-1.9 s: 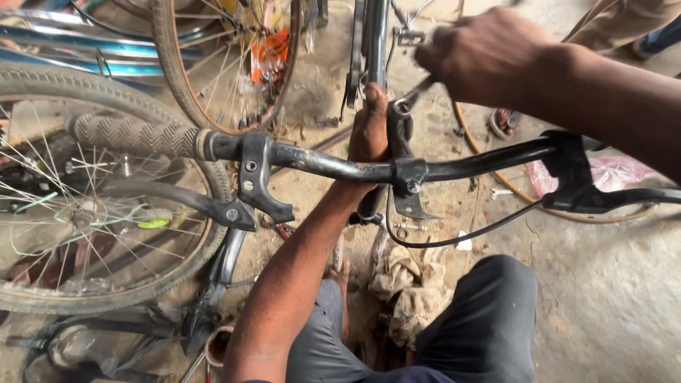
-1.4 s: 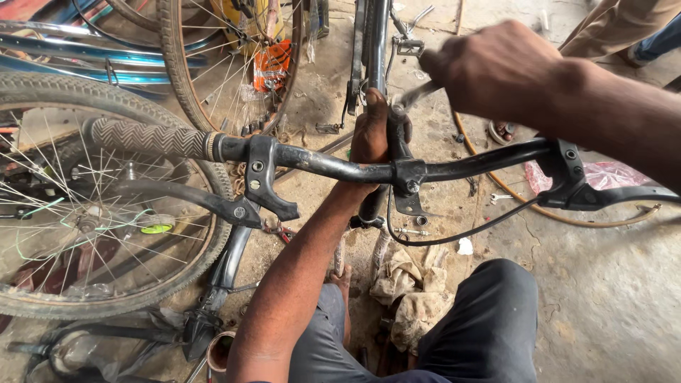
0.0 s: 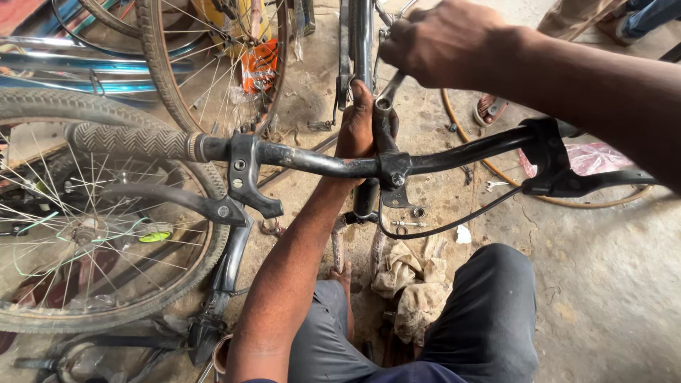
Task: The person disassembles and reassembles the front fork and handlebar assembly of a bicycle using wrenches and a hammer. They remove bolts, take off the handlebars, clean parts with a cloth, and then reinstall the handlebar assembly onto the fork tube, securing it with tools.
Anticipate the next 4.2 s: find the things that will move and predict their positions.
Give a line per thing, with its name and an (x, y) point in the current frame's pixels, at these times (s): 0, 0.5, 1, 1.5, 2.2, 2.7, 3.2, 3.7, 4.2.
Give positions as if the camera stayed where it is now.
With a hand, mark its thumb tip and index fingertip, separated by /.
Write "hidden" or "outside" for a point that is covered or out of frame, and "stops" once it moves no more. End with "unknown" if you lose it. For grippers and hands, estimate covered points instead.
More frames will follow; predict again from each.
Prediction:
silver ring wrench: (411, 55) (441, 65) (455, 57) (437, 95) (435, 101) (412, 103) (415, 92) (422, 69) (414, 57)
black bicycle with handlebar and fork: (390, 160) (389, 162) (390, 160) (398, 163) (395, 166) (394, 168) (394, 163) (396, 159) (405, 163)
left hand: (351, 88)/(388, 127) (358, 93)/(391, 130) (355, 97)/(387, 135) (351, 92)/(400, 125) (343, 108)/(390, 118) (348, 104)/(390, 113) (341, 107)/(378, 107) (341, 104)/(392, 114) (386, 95)/(403, 136)
right hand: (406, 59)/(399, 46) (430, 66)/(441, 66) (438, 70)/(449, 70) (392, 108)/(409, 94) (388, 112)/(391, 102) (366, 118)/(368, 108) (362, 108)/(372, 97) (376, 97)/(391, 90) (402, 64)/(385, 55)

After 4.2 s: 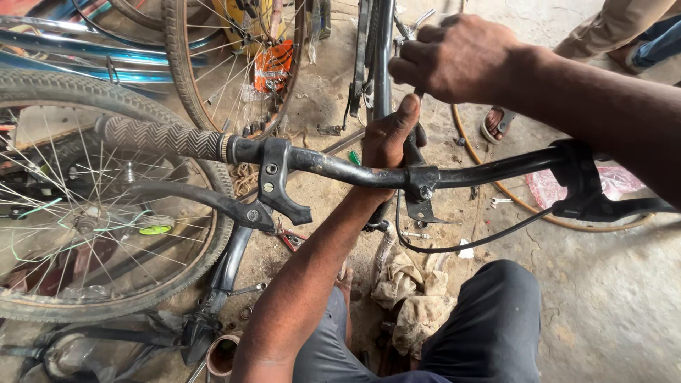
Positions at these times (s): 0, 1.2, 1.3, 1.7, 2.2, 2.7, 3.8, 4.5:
silver ring wrench: (434, 66) (414, 65) (417, 69) (425, 60) (481, 97) (412, 56) (482, 104) (441, 71)
black bicycle with handlebar and fork: (418, 172) (413, 172) (413, 174) (412, 170) (410, 166) (411, 166) (413, 167) (396, 163)
left hand: (405, 103)/(417, 145) (379, 105)/(402, 127) (376, 110)/(403, 126) (376, 100)/(402, 125) (378, 99)/(404, 131) (376, 97)/(403, 124) (378, 102)/(408, 130) (391, 113)/(409, 129)
right hand: (421, 72)/(405, 62) (413, 79)/(395, 69) (416, 84)/(394, 74) (419, 77)/(399, 67) (452, 109)/(466, 101) (403, 72)/(383, 69) (456, 121)/(452, 102) (415, 101)/(415, 86)

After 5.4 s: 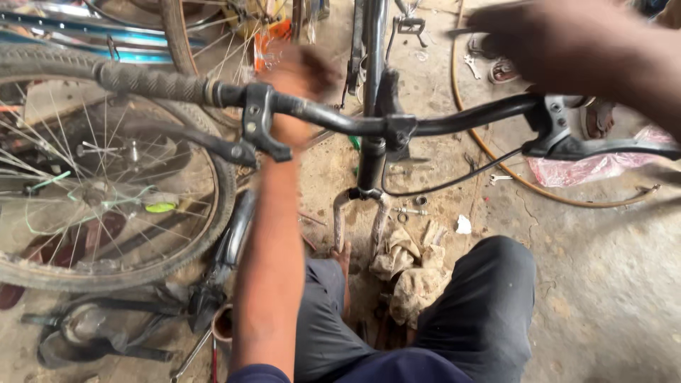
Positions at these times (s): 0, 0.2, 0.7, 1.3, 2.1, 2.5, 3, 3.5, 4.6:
silver ring wrench: (511, 27) (534, 36) (599, 61) (605, 72) (499, 21) (400, 21) (446, 29) (560, 49) (579, 46)
black bicycle with handlebar and fork: (396, 123) (395, 106) (399, 116) (398, 119) (393, 127) (391, 126) (393, 119) stops
left hand: (263, 54)/(315, 64) (66, 78)/(132, 35) (98, 47)/(127, 43) (95, 45)/(131, 33) (386, 68)/(407, 85) (373, 50)/(399, 84) (389, 56)/(402, 80) (385, 50)/(403, 86) (390, 54)/(402, 87)
right hand: (499, 54)/(469, 30) (544, 50)/(538, 40) (552, 53)/(545, 37) (548, 61)/(547, 45) (456, 41)/(444, 26) (403, 41)/(361, 33) (416, 55)/(416, 48) (520, 68)/(539, 76) (534, 58)/(551, 61)

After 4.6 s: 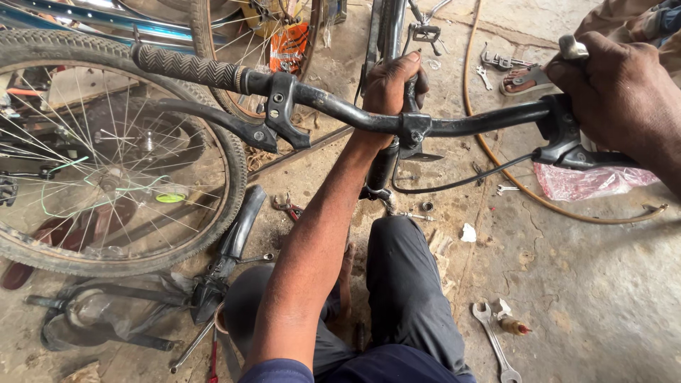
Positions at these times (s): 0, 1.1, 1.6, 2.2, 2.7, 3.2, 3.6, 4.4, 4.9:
silver ring wrench: (601, 55) (612, 49) (438, 10) (447, 28) (436, 18) (448, 23) (487, 17) (503, 60) (417, 33)
black bicycle with handlebar and fork: (412, 121) (411, 126) (400, 124) (417, 131) (425, 132) (413, 139) (413, 143) stops
left hand: (411, 54)/(422, 88) (410, 56)/(426, 87) (379, 50)/(411, 81) (416, 66)/(426, 90) (425, 70)/(434, 92) (412, 72)/(422, 94) (414, 71)/(424, 98) (397, 66)/(425, 93) (415, 81)/(422, 98)
right hand: (555, 65)/(572, 69) (555, 74)/(571, 72) (420, 42)/(407, 31) (433, 41)/(438, 25) (412, 40)/(392, 33) (418, 59)/(428, 45) (437, 36)/(480, 58) (439, 97)/(470, 101) (395, 54)/(418, 49)

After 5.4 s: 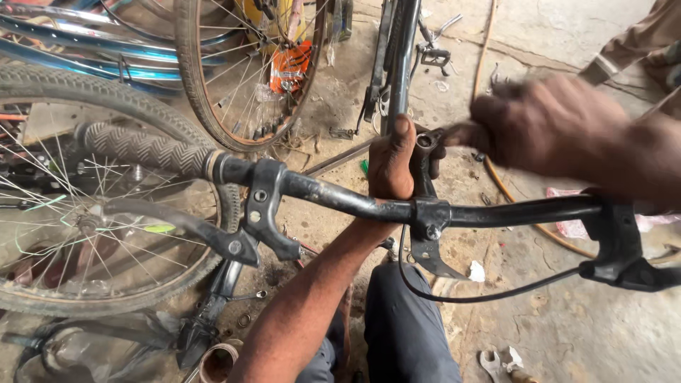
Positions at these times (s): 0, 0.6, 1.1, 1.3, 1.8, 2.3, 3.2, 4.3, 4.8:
silver ring wrench: (516, 119) (451, 77) (441, 77) (439, 73) (533, 111) (441, 72) (535, 109) (558, 106) (581, 236)
black bicycle with handlebar and fork: (428, 206) (434, 207) (425, 205) (423, 205) (433, 196) (424, 198) (439, 199) (436, 185) (450, 139)
left hand: (400, 120)/(431, 153) (430, 129)/(445, 157) (423, 131)/(434, 155) (408, 120)/(432, 148) (435, 131)/(434, 108) (429, 124)/(439, 152) (406, 116)/(449, 146) (433, 121)/(431, 97) (447, 126)/(447, 126)
right hand: (475, 140)/(510, 136) (422, 81)/(446, 92) (441, 120)/(441, 83) (443, 102)/(453, 64) (488, 123)/(529, 127) (418, 69)/(443, 76) (472, 138)/(514, 128) (511, 117)/(523, 110) unknown

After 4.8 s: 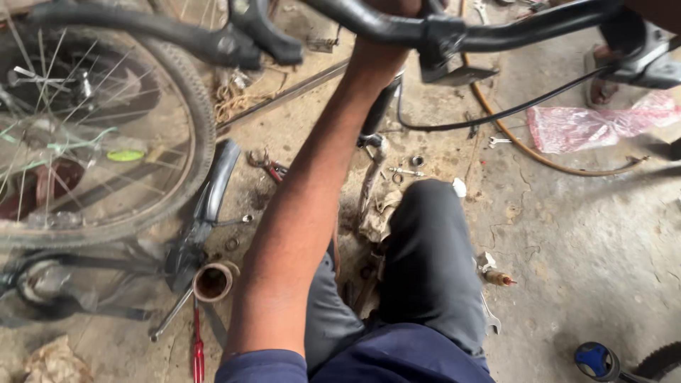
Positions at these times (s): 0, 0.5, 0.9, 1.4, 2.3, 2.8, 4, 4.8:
silver ring wrench: (561, 135) (564, 221) hidden hidden hidden hidden hidden hidden
black bicycle with handlebar and fork: (436, 32) (364, 38) (311, 59) (258, 127) (265, 69) (413, 56) (417, 76) (419, 74)
small metal piece: hidden hidden hidden (465, 170) (447, 196) hidden outside (425, 11)
left hand: (433, 16)/(433, 16) (343, 27)/(340, 26) outside (258, 54)/(253, 71) outside/(282, 5) outside outside/(421, 21) outside/(425, 8)

